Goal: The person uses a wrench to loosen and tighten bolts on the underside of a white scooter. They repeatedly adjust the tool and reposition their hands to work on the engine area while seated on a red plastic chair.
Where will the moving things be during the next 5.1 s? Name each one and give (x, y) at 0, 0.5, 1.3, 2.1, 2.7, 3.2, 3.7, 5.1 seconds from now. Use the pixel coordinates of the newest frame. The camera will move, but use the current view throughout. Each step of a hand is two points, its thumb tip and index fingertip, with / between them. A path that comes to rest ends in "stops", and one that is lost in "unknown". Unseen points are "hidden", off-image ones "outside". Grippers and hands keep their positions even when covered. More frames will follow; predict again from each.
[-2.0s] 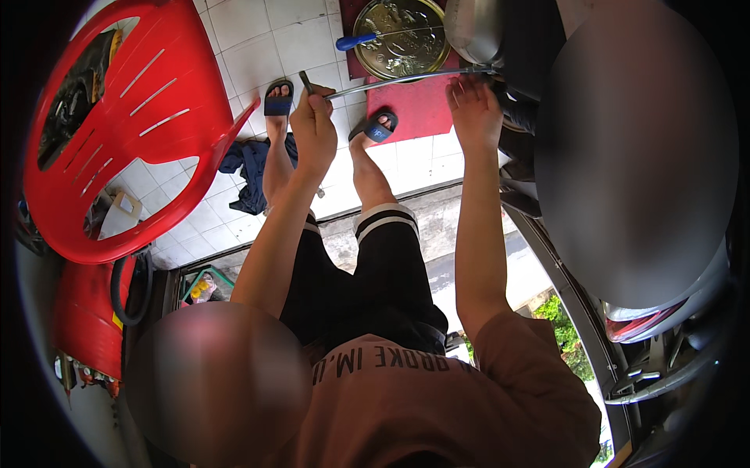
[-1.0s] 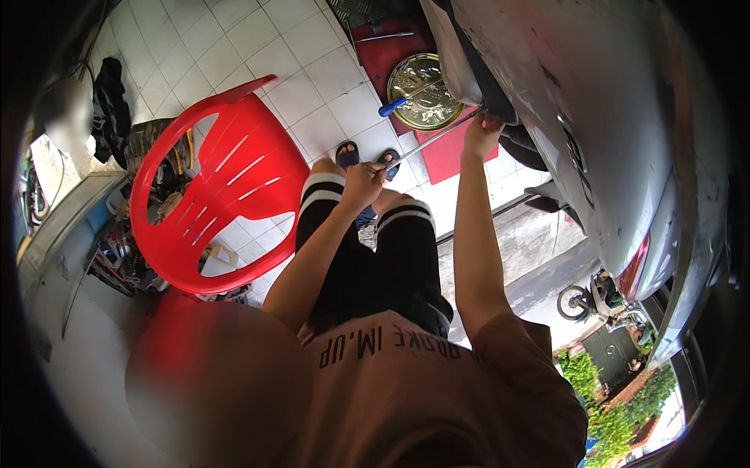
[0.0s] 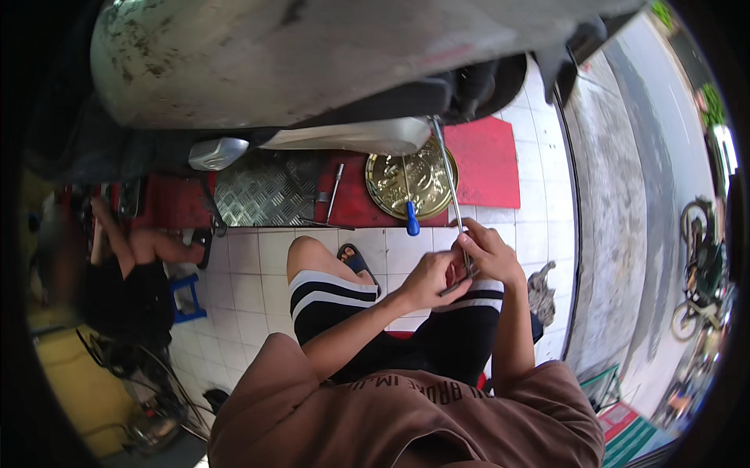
long T-handle socket wrench: (452, 193) (447, 198) (438, 197) (435, 192) (430, 197) (430, 186) (438, 193) (432, 198)
left hand: (468, 282)/(461, 272) (423, 187)/(432, 181) (428, 96)/(428, 85) (423, 97)/(425, 90) (428, 97)/(430, 91) (417, 243)/(428, 234) (455, 268)/(448, 273) (434, 279)/(422, 275)
right hand: (459, 235)/(459, 227) (431, 242)/(457, 216) (430, 241)/(442, 221) (424, 246)/(436, 219) (416, 245)/(430, 225) (410, 247)/(435, 225) (406, 268)/(420, 265) (381, 268)/(401, 286)

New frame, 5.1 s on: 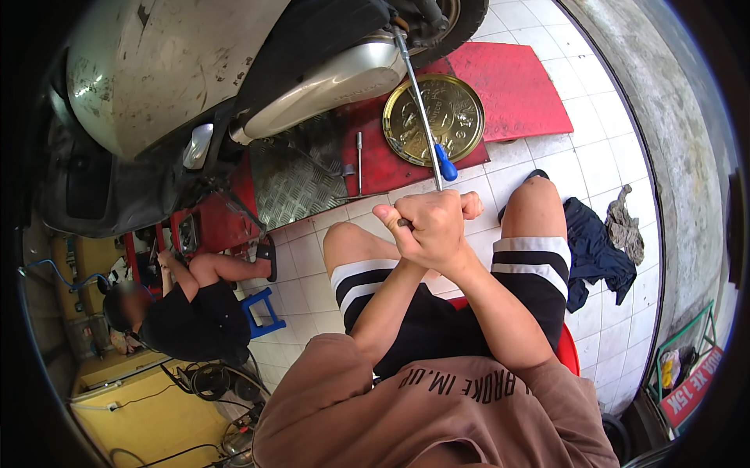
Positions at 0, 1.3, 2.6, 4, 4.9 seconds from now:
long T-handle socket wrench: (423, 117) (424, 110) (434, 113) stops
left hand: (469, 217)/(457, 218) (459, 221)/(455, 218) (441, 225)/(440, 219) (469, 214)/(464, 215) (494, 203)/(492, 206)
right hand: (376, 209)/(414, 229) (406, 205)/(445, 222) (515, 158)/(509, 183) (507, 157)/(512, 206) (485, 142)/(506, 192)

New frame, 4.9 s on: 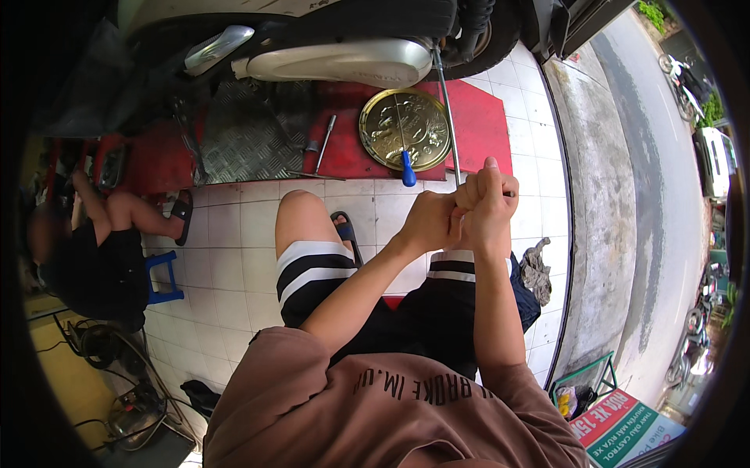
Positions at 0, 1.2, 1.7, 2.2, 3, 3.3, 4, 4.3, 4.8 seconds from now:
long T-handle socket wrench: (450, 123) (437, 113) (447, 121) (437, 119) (433, 126) (432, 128) (437, 126) (444, 126) (443, 129)
left hand: (462, 212)/(457, 215) (474, 205)/(469, 210) (456, 205)/(448, 194) (420, 198)/(419, 182) (423, 203)/(412, 200) (418, 202)/(406, 205) (424, 202)/(412, 201) (435, 207)/(429, 206) (435, 199)/(425, 201)
right hand: (489, 158)/(490, 201) (406, 159)/(431, 194) (460, 182)/(444, 187) (443, 177)/(435, 193) (469, 180)/(458, 205) (467, 179)/(460, 205) (486, 185)/(472, 209) (495, 176)/(485, 208) (485, 167)/(480, 195)

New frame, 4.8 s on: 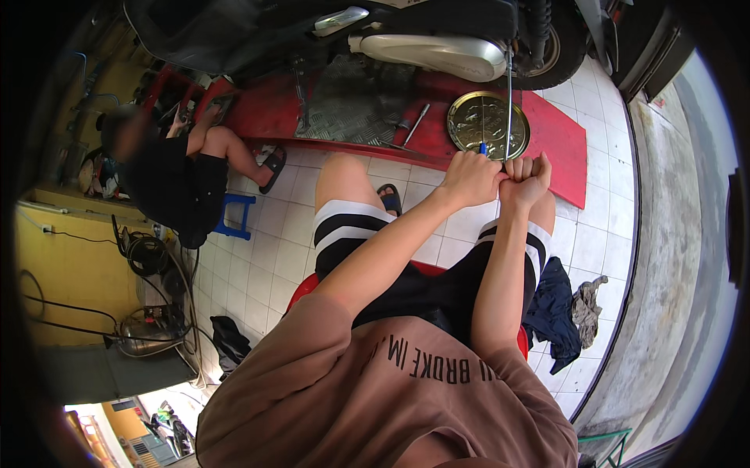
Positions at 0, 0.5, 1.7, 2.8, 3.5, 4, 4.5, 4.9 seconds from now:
left hand: (498, 176)/(488, 177) (503, 171)/(493, 171) (495, 156)/(483, 155) (504, 159)/(496, 158) (489, 148)/(492, 142) (516, 81)/(522, 88) (521, 83)/(523, 90) (523, 86)/(526, 89)
right hand: (543, 153)/(537, 179) (544, 146)/(537, 173) (541, 126)/(533, 154) (543, 123)/(540, 152) (491, 146)/(491, 129) (507, 149)/(504, 126) (507, 149)/(508, 129) (506, 148)/(516, 125)

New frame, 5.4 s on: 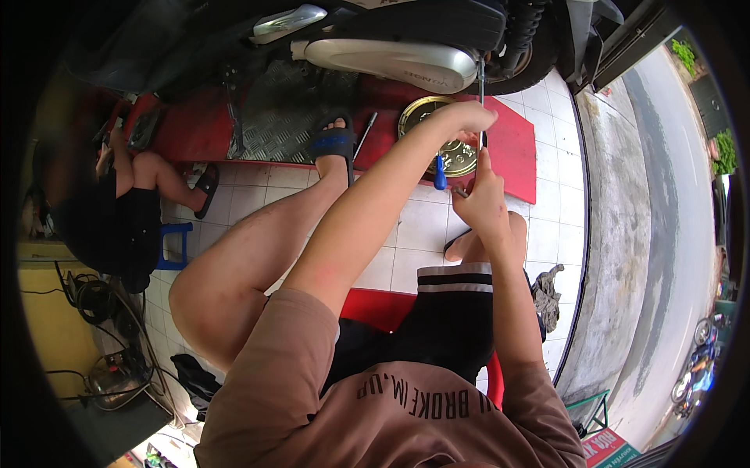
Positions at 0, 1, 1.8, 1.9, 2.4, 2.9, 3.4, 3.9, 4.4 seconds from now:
left hand: (494, 111)/(487, 124) (469, 183)/(467, 172) (472, 175)/(465, 175) (471, 180)/(465, 179) (465, 185)/(462, 184) (453, 177)/(455, 175) (452, 175)/(454, 172) (451, 186)/(449, 179) (477, 187)/(469, 181)
right hand: (460, 184)/(477, 151) (464, 167)/(468, 159) (458, 163)/(474, 160) (458, 170)/(475, 165) (460, 178)/(473, 175) (455, 172)/(466, 172) (462, 170)/(468, 168) (475, 173)/(475, 173) (485, 179)/(489, 175)

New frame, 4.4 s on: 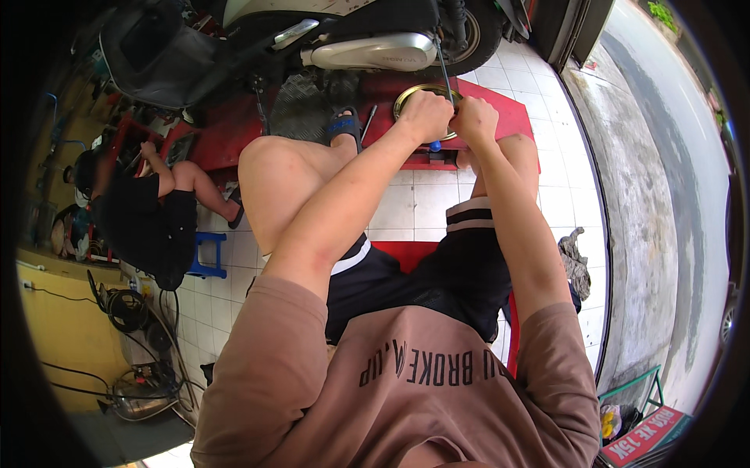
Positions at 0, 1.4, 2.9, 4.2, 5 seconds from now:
left hand: (446, 119)/(439, 116) (441, 122)/(433, 120) (451, 118)/(447, 119) (366, 128)/(360, 127) (372, 129)/(366, 128)
right hand: (455, 116)/(458, 114) (470, 84)/(473, 104) (464, 82)/(468, 96) (459, 108)/(452, 101) (462, 107)/(447, 101)

